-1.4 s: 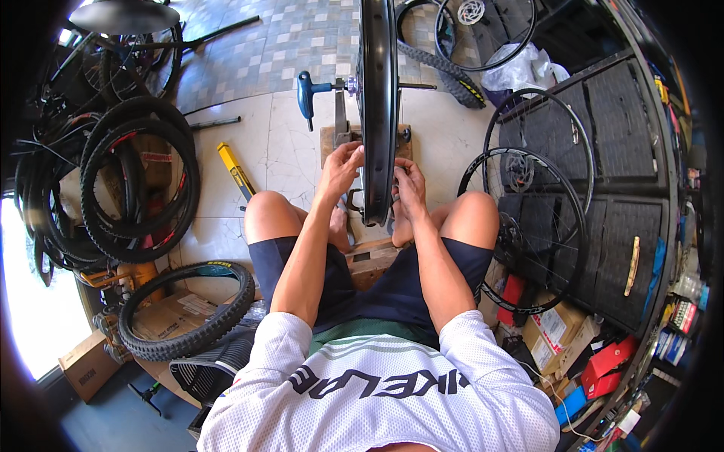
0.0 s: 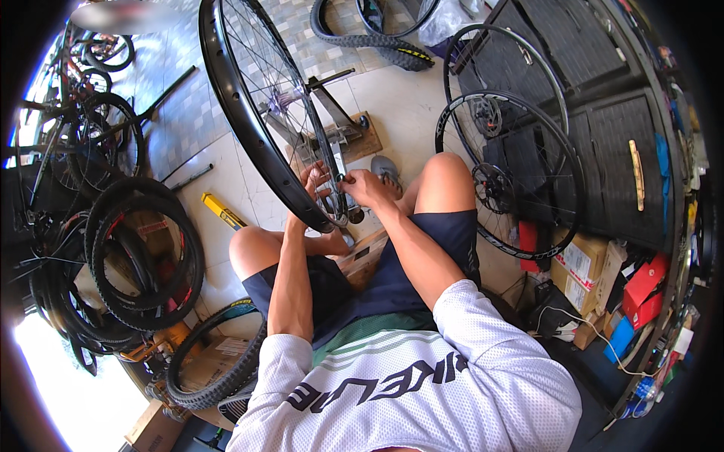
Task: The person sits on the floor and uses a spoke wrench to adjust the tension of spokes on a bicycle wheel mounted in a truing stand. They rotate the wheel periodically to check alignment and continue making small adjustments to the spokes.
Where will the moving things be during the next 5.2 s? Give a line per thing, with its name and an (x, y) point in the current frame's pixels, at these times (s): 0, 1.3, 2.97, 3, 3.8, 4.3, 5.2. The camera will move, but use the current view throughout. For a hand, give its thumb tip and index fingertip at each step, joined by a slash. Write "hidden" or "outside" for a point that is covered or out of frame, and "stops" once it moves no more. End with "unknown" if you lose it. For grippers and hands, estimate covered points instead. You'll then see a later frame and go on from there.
black spoked bicycle wheel with purple hub: (275, 107) (307, 95) (302, 102) (304, 100) (315, 98) (311, 102) (291, 108)
left hand: (314, 169)/(321, 162) (337, 178)/(332, 184) (326, 188)/(331, 192) (327, 187)/(332, 190) (333, 179)/(331, 177) (332, 177)/(330, 175) (338, 182)/(331, 186)

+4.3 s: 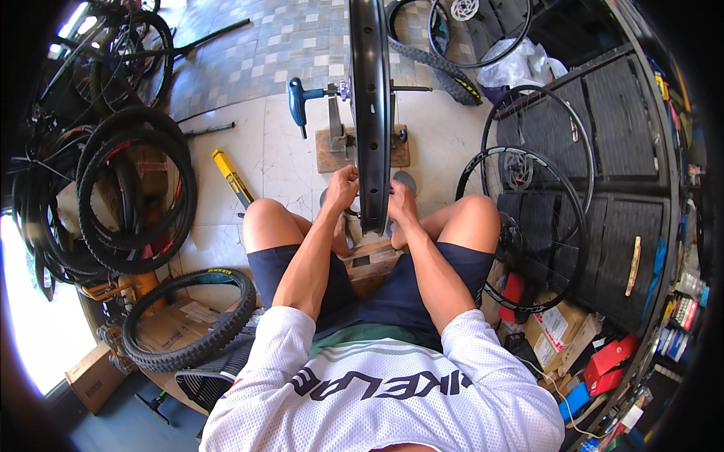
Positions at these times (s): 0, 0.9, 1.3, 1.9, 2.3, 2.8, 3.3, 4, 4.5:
black spoked bicycle wheel with purple hub: (369, 99) (351, 99) (332, 97) (370, 100) (377, 101) (379, 102) (371, 102) (371, 113) (373, 106)
small green spoke wrench: hidden (372, 189) (365, 185) hidden hidden hidden (391, 186) (399, 179) (399, 180)
left hand: (362, 178)/(360, 176) (371, 187)/(362, 188) (354, 178)/(350, 184) (366, 169)/(367, 169) (370, 168)/(364, 158) (370, 168)/(365, 157) (368, 170)/(364, 164) (356, 130)/(360, 152) (346, 136)/(347, 134)
right hand: (378, 187)/(382, 187) (371, 192)/(370, 186) (369, 187)/(370, 183) (382, 180)/(385, 179) (384, 181)/(388, 180) (385, 181)/(389, 180) (389, 184)/(393, 183) (399, 185)/(401, 183) (398, 186)/(401, 184)

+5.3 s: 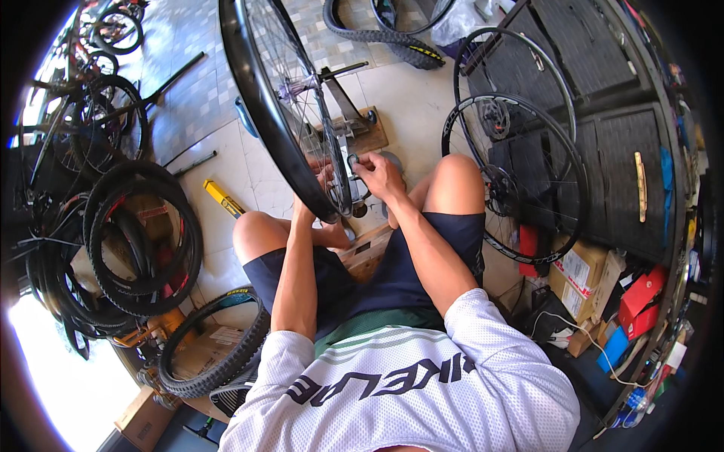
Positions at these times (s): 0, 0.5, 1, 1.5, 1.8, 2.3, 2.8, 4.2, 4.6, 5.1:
black spoked bicycle wheel with purple hub: (285, 99) (275, 105) (284, 103) (320, 93) (325, 90) (328, 92) (323, 94) (315, 97) (319, 93) (322, 94)
small green spoke wrench: (353, 163) (349, 166) (345, 177) hidden hidden hidden hidden (361, 165) hidden hidden
left hand: (331, 165)/(330, 160) (329, 162)/(332, 155) (332, 162)/(334, 164) (341, 171)/(345, 174) (341, 174)/(346, 171) (342, 178)/(346, 172) (340, 178)/(343, 174) (325, 163)/(327, 162) (329, 166)/(328, 166) (328, 164)/(331, 168)
right hand: (356, 165)/(360, 163) (350, 170)/(355, 169) (344, 182)/(352, 180) (344, 185)/(352, 183) (341, 184)/(346, 180) (342, 185)/(348, 181) (342, 184)/(347, 179) (353, 169)/(360, 168) (346, 178)/(353, 177) (347, 175)/(354, 173)

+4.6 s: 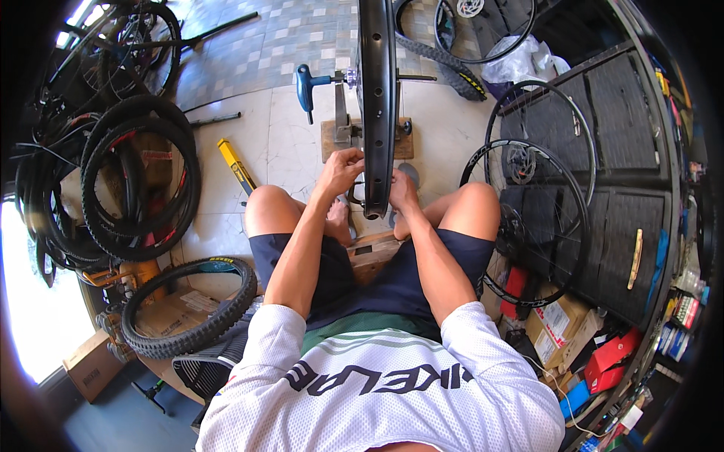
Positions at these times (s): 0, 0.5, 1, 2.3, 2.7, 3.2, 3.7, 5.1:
black spoked bicycle wheel with purple hub: (377, 90) (380, 92) (379, 90) (354, 82) (345, 81) (352, 83) (375, 91) (376, 89)
left hand: (366, 162)/(364, 162) (366, 160)/(367, 164) (368, 175)/(366, 171) (373, 169)/(374, 158) (360, 158)/(365, 158) (362, 156)/(360, 154) (358, 123)/(362, 137) (355, 136)/(359, 153)
right hand: (375, 179)/(380, 180) (377, 176)/(383, 176) (374, 181)/(378, 176) (387, 168)/(392, 170) (380, 174)/(385, 173) (384, 172)/(389, 172) (390, 176)/(396, 177) (388, 175)/(393, 177)

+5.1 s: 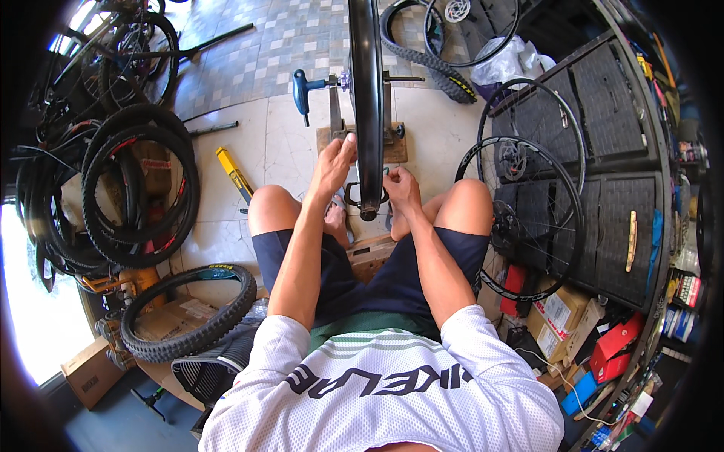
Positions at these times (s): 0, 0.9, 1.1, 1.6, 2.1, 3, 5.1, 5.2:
black spoked bicycle wheel with purple hub: (365, 90) (366, 89) (366, 89) (365, 90) (364, 90) (367, 90) (348, 91) (343, 92)
small green spoke wrench: (386, 172) (386, 172) (387, 172) (387, 173) (386, 173) (388, 173) (404, 164) (403, 166)
left hand: (347, 136)/(352, 153) (350, 107)/(354, 131) (334, 99)/(344, 113) (341, 137)/(346, 151) (341, 136)/(346, 152) (341, 138)/(347, 154) (393, 83)/(325, 40) (383, 76)/(310, 36)
right hand: (380, 175)/(386, 178) (383, 176)/(388, 178) (383, 176)/(389, 178) (382, 176)/(389, 179) (383, 176)/(389, 178) (383, 176)/(389, 179) (401, 170)/(405, 164) (399, 173)/(403, 168)

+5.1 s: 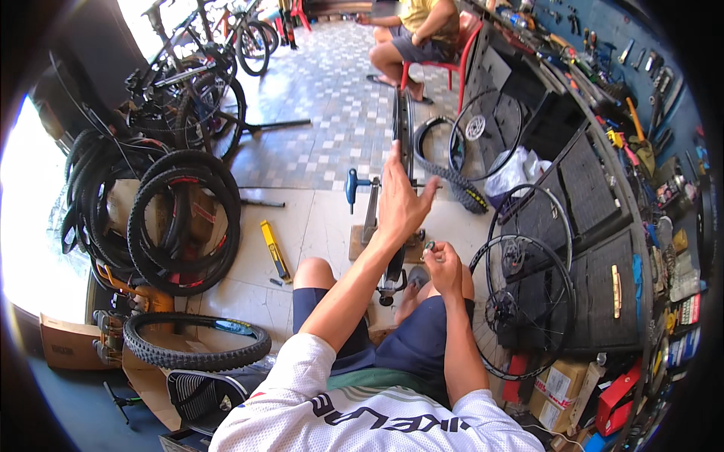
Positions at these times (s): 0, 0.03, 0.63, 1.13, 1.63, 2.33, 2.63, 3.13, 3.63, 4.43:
black spoked bicycle wheel with purple hub: (402, 181) (399, 179) (402, 165) (402, 159) (394, 148) (404, 148) (406, 145) (404, 132) (399, 136) (414, 158)
small green spoke wrench: (430, 246) (429, 248) (454, 255) (485, 263) (442, 385) (458, 365) (465, 357) (475, 343) (444, 230) hidden
left hand: (429, 179)/(393, 146) (423, 174)/(385, 142) (427, 172)/(405, 162) (435, 189)/(412, 177) (416, 175)/(395, 161) (422, 171)/(400, 160) (422, 172)/(400, 158) (418, 182)/(397, 169) (413, 190)/(393, 171) (403, 252)/(399, 264)
right hand: (427, 250)/(431, 247) (425, 252)/(429, 250) (451, 261)/(456, 262) (479, 272)/(484, 271) (440, 396)/(446, 391) (437, 434)/(433, 430) (436, 434)/(430, 430) (472, 347)/(466, 358) (444, 227)/(444, 241) (403, 241)/(402, 245)

